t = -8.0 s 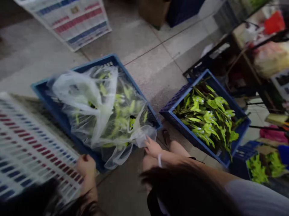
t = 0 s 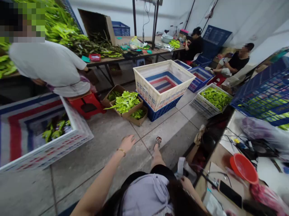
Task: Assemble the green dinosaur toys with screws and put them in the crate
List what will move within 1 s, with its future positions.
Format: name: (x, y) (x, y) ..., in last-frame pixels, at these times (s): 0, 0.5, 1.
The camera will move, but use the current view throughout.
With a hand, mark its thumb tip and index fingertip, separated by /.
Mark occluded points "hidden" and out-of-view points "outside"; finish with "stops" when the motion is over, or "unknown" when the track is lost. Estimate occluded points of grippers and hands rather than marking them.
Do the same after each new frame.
right hand: (178, 177)/(178, 177) (187, 123)/(188, 124) (180, 101)/(181, 102)

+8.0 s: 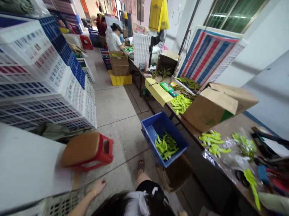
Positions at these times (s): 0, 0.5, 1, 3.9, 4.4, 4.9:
pile of green dinosaur head pieces: (189, 83) (189, 83) (189, 83) (189, 83) (185, 85) (181, 87)

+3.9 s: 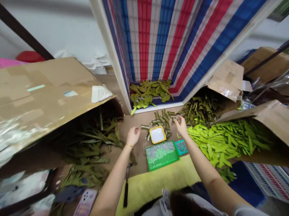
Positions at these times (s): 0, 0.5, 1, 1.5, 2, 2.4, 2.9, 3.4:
white crate with striped lining: (163, 42) (163, 42) (163, 42) (163, 42) (163, 42) (163, 42) (152, 71) (151, 60)
pile of green dinosaur head pieces: (150, 94) (149, 96) (152, 106) (156, 112) (157, 114) (159, 123) (157, 120) (159, 120)
left hand: (140, 130)/(140, 130) (143, 80)/(137, 81) (153, 95)/(148, 91) (148, 98)/(145, 96) (151, 103)/(147, 97) (148, 117)/(148, 116) (142, 118)/(141, 116) (134, 109)/(124, 106)
right hand: (175, 119)/(177, 116) (162, 80)/(164, 80) (166, 98)/(167, 95) (176, 103)/(177, 104) (159, 111)/(159, 102) (168, 119)/(165, 115) (180, 103)/(181, 102) (189, 93)/(195, 95)

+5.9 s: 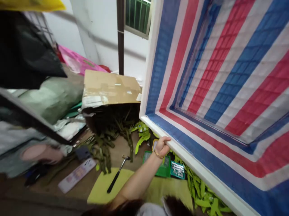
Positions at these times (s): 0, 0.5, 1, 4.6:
white crate with striped lining: (226, 84) (257, 74) (249, 86) outside
left hand: (170, 139)/(169, 133) (218, 213)/(217, 215) outside unknown

